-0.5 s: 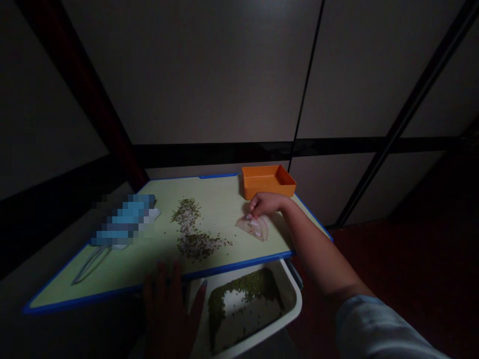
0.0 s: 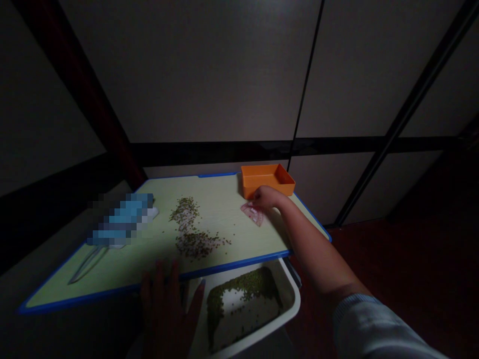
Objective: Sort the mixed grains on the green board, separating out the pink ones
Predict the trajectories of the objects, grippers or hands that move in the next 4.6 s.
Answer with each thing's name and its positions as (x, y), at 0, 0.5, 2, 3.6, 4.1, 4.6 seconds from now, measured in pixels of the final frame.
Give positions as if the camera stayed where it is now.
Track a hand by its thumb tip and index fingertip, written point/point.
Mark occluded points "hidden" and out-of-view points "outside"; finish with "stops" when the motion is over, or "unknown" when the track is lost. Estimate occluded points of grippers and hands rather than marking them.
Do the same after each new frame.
pink translucent plastic protractor: (253, 213) (235, 230) (255, 230) (253, 232) (246, 224) (239, 233)
right hand: (250, 206)/(256, 206) (229, 223)/(237, 222) (247, 225)/(250, 224) (245, 227)/(249, 225) (240, 218)/(245, 218) (234, 225)/(241, 225)

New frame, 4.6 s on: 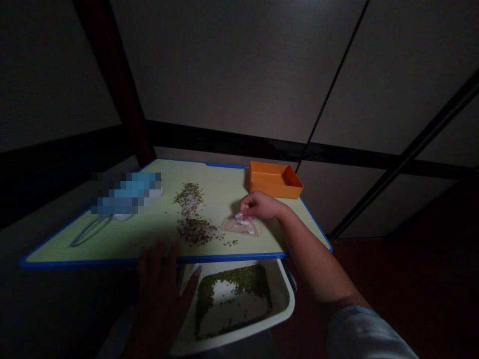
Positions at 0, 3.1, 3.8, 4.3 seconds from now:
pink translucent plastic protractor: (241, 226) (251, 207) (250, 206) (249, 212)
right hand: (238, 218)/(244, 219) (251, 196)/(256, 199) (251, 195)/(256, 199) (248, 202)/(253, 204)

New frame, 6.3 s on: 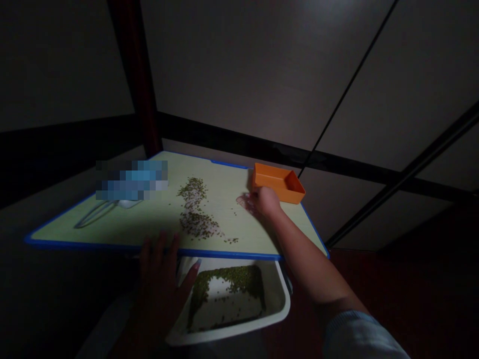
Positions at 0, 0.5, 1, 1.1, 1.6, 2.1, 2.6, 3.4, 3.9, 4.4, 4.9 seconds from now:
pink translucent plastic protractor: (247, 203) (240, 209) (242, 215) (242, 216) (248, 221) (245, 221) (240, 222) (243, 229) (250, 229) (255, 234) (255, 231)
right hand: (249, 196)/(253, 199) (240, 200)/(242, 203) (239, 206)/(241, 210) (239, 208)/(241, 212) (246, 212)/(246, 215) (241, 212)/(246, 214) (236, 212)/(241, 216) (239, 220)/(243, 223) (244, 222)/(250, 223) (251, 229)/(254, 228) (250, 224)/(255, 224)

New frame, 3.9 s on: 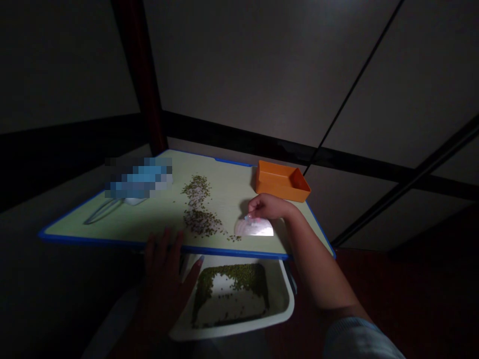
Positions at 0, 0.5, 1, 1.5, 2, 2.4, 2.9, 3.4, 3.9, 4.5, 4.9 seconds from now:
pink translucent plastic protractor: (254, 227) (259, 233) (259, 229) (253, 226) (254, 230) (260, 234) stops
right hand: (247, 220)/(253, 221) (254, 227)/(258, 226) (253, 222)/(258, 222) (249, 218)/(254, 219) (250, 224)/(254, 222) (253, 228)/(258, 225) (254, 233)/(259, 229) (254, 236)/(259, 232) (255, 234)/(259, 231) (256, 230)/(260, 228) (255, 230)/(260, 227)

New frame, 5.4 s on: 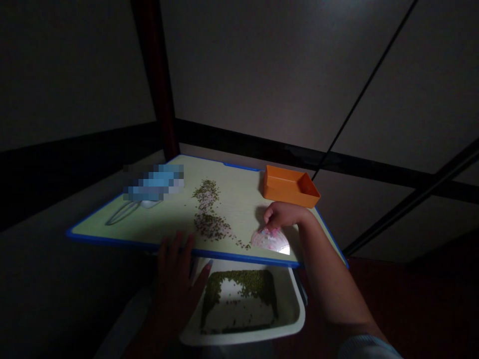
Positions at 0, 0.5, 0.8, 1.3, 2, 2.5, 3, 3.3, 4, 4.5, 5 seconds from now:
pink translucent plastic protractor: (270, 240) (271, 242) (272, 242) (271, 240) (262, 225) (259, 226) (249, 217) (263, 210) (265, 229) (266, 234) (269, 238)
right hand: (266, 234)/(270, 232) (265, 234)/(270, 234) (265, 234)/(269, 233) (265, 233)/(270, 232) (265, 216)/(266, 219) (255, 218)/(259, 221) (249, 207)/(254, 209) (263, 200)/(267, 202) (259, 223)/(263, 224) (258, 228)/(263, 228) (261, 232)/(264, 233)

